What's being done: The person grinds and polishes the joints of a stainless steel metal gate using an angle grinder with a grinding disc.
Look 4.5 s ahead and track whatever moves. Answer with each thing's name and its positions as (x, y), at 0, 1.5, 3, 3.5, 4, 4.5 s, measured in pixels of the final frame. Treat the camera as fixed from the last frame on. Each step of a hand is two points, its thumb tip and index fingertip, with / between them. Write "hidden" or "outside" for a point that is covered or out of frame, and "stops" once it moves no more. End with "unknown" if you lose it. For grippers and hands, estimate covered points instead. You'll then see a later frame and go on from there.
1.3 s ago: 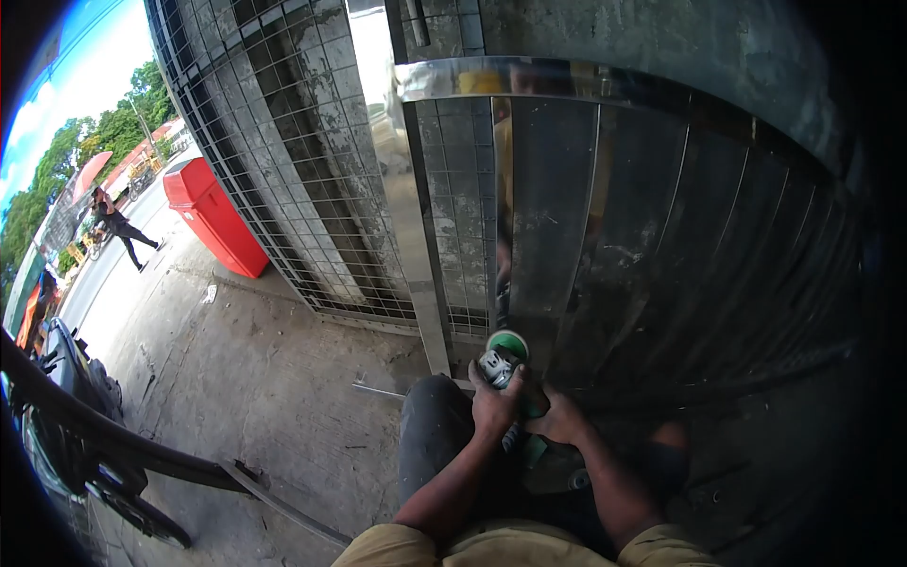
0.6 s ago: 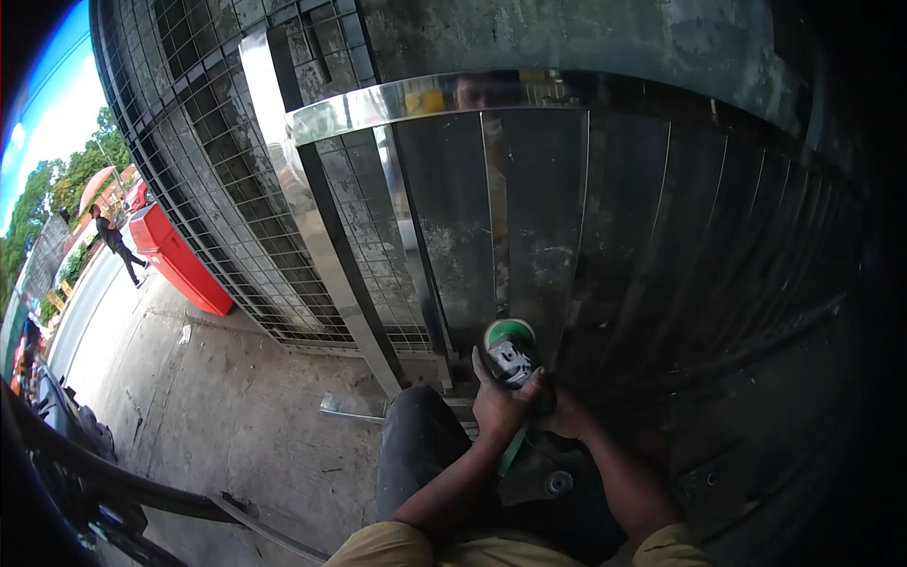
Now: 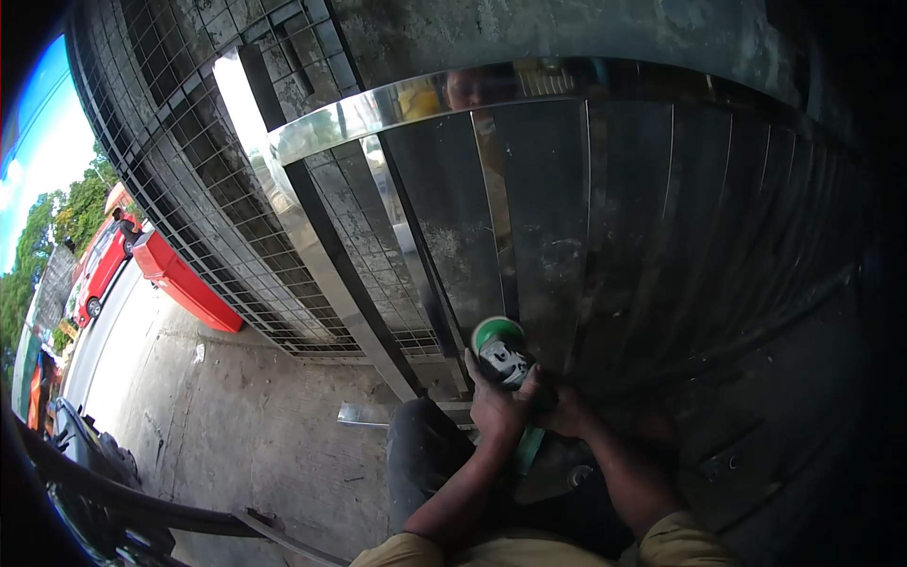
teal angle grinder with green disc: (513, 371) (563, 350) (525, 357) (525, 344) (524, 320) (513, 331)
left hand: (544, 370)/(464, 354) (603, 418)/(605, 381) (555, 385)/(561, 358) (553, 370)/(562, 340) (556, 341)/(557, 314) (546, 354)/(553, 324)
right hand: (526, 419)/(534, 369) (543, 381)/(576, 317) (539, 365)/(529, 338) (539, 350)/(536, 317) (539, 327)/(538, 284) (529, 335)/(525, 296)

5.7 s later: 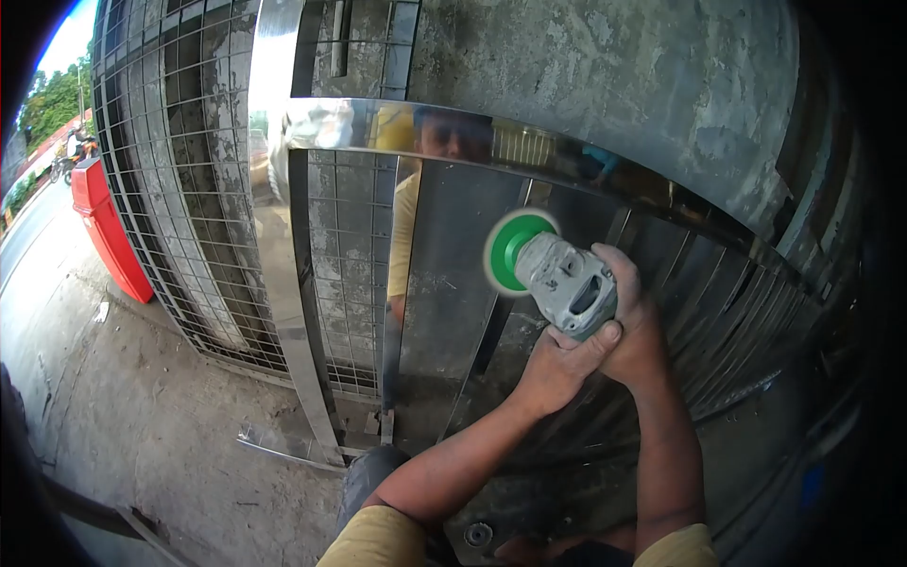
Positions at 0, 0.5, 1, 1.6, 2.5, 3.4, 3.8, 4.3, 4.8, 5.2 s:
teal angle grinder with green disc: (571, 291) (565, 309) (547, 279) (515, 377) (503, 399) (489, 428) (489, 428) (513, 422) (586, 339) (619, 291)
left hand: (612, 325)/(614, 308) (614, 333)/(616, 306) (594, 315)/(600, 275) (548, 415)/(559, 375) (530, 437)/(532, 391) (515, 459)/(521, 422) (512, 461)/(511, 418) (491, 445)/(506, 408) (570, 370)/(564, 318) (590, 299)/(600, 269)
right hand: (563, 327)/(601, 249) (569, 340)/(599, 262) (572, 303)/(583, 225) (534, 390)/(543, 347) (524, 409)/(529, 375) (505, 436)/(506, 409) (510, 440)/(509, 414) (514, 428)/(516, 399) (558, 334)/(552, 288) (593, 273)/(585, 217)

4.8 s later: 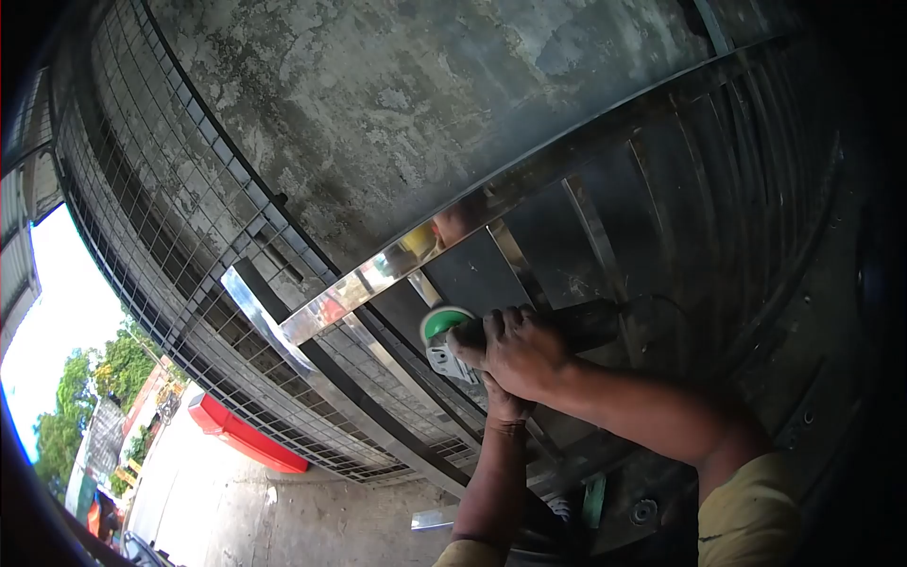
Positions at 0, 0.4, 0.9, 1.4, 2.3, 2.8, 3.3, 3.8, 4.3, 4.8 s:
teal angle grinder with green disc: (513, 340) (483, 306) (479, 300) (469, 312) (466, 292) (710, 378) (767, 376) (758, 369) (732, 356) (746, 343)
green polishing compound bar: (594, 500) (594, 500) (594, 500) (594, 500) (594, 500) (594, 500) (594, 499) (597, 486) (622, 490) (550, 481)
left hand: (479, 378)/(511, 327) (435, 339)/(483, 291) (461, 312)/(517, 282) (427, 323)/(486, 292) (479, 307)/(535, 312) (628, 441)/(631, 442) (596, 504)/(591, 502) (605, 493)/(584, 488) (635, 489)/(641, 471) (549, 473)/(561, 470)
right hand: (486, 351)/(449, 332) (442, 316)/(420, 287) (475, 311)/(455, 265) (443, 321)/(421, 275) (473, 335)/(476, 253) (710, 357)/(705, 347) (779, 342)/(773, 343) (774, 340)/(764, 340) (748, 321)/(735, 316) (758, 323)/(744, 317)

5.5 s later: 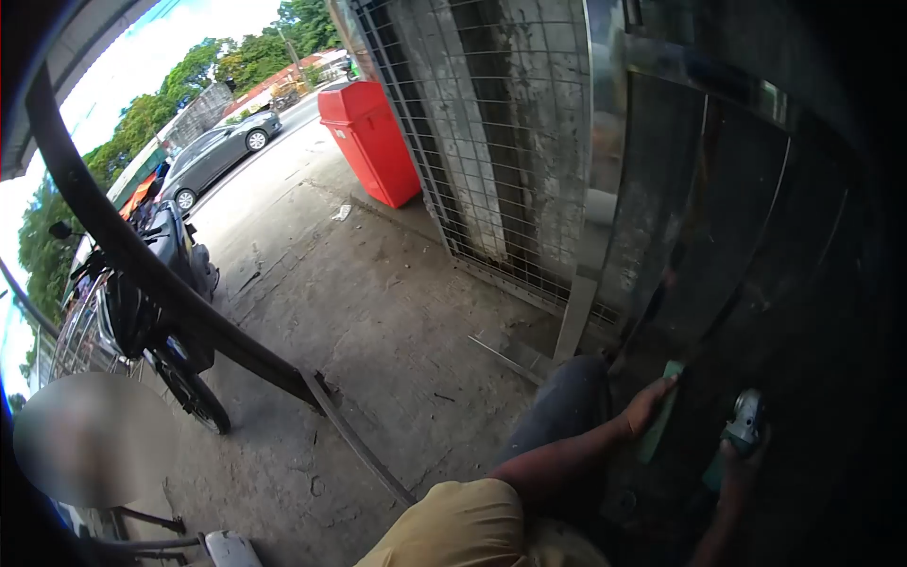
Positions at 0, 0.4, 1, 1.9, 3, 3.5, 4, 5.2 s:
teal angle grinder with green disc: (735, 444) (720, 443) (714, 449) (797, 491) (768, 468) (728, 453) (699, 430) (629, 362)
green polishing compound bar: (659, 411) (677, 413) (677, 420) hidden hidden hidden hidden hidden
left hand: (672, 373)/(683, 384) (677, 374)/(693, 389) (694, 392)/(689, 400) (642, 469)/(643, 443) (746, 495)/(747, 464) (721, 472)/(712, 468) (697, 448)/(695, 445) (517, 475)/(523, 444)
right hand: (727, 444)/(761, 414) (711, 442)/(745, 412) (703, 442)/(741, 418) unknown

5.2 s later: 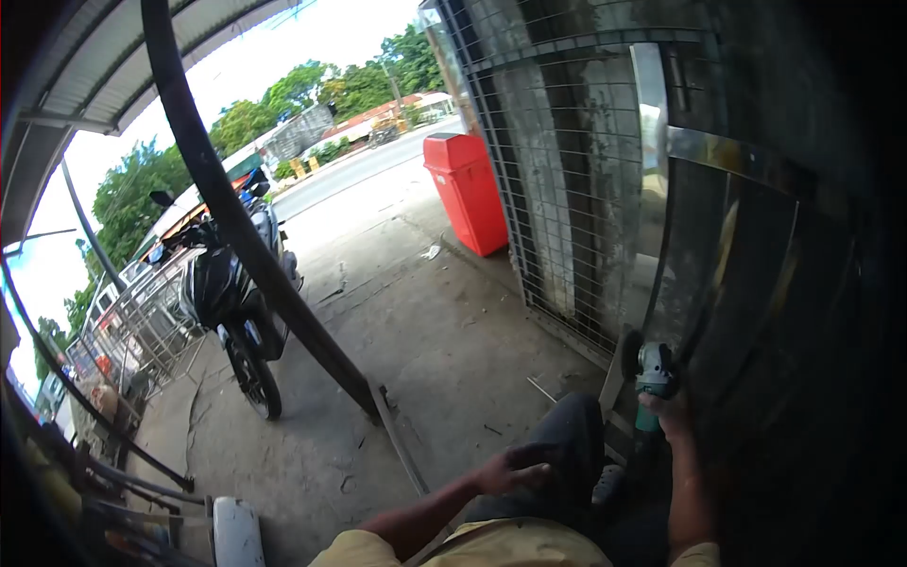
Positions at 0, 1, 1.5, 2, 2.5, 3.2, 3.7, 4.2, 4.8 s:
teal angle grinder with green disc: (651, 393) (684, 376) (645, 391) (642, 394) (604, 410) (619, 405) (621, 400) (622, 387) (652, 281)
left hand: (547, 468)/(556, 448) (637, 432)/(632, 399) (654, 403)/(661, 408) (642, 406)/(655, 407) (616, 414)/(613, 415) (631, 406)/(614, 401) (637, 400)/(620, 394) (638, 389)/(614, 384) (669, 298)/(644, 291)
right hand: (646, 398)/(657, 370) (671, 385)/(698, 334) (628, 410)/(669, 373) (633, 431)/(661, 388) (604, 434)/(618, 414) (619, 431)/(627, 408) (623, 421)/(634, 397) (620, 409)/(632, 385) (646, 322)/(655, 298)

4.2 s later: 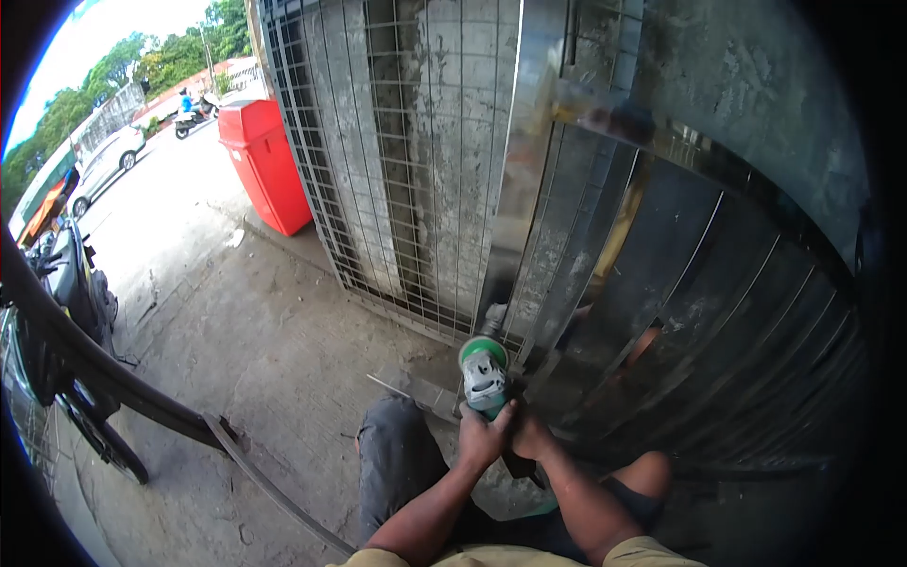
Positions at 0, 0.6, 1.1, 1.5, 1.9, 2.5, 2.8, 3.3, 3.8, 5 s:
teal angle grinder with green disc: (492, 397) (522, 289) (540, 214) (532, 200) (536, 145) (570, 148) (527, 200) (536, 170) (551, 165) (547, 112)
left hand: (515, 401)/(480, 395) (555, 315)/(510, 301) (580, 237)/(523, 226) (583, 219)/(521, 212) (597, 171)/(517, 159) (620, 176)/(550, 159) (594, 218)/(534, 201) (589, 195)/(511, 182) (606, 194)/(529, 173) (589, 126)/(563, 115)
right hand: (496, 420)/(502, 391) (519, 340)/(526, 306) (536, 270)/(544, 229) (529, 257)/(537, 215) (533, 219)/(540, 176) (555, 214)/(566, 171) (525, 259)/(532, 212) (531, 228)/(543, 187) (531, 235)/(545, 192) (542, 177)/(547, 126)

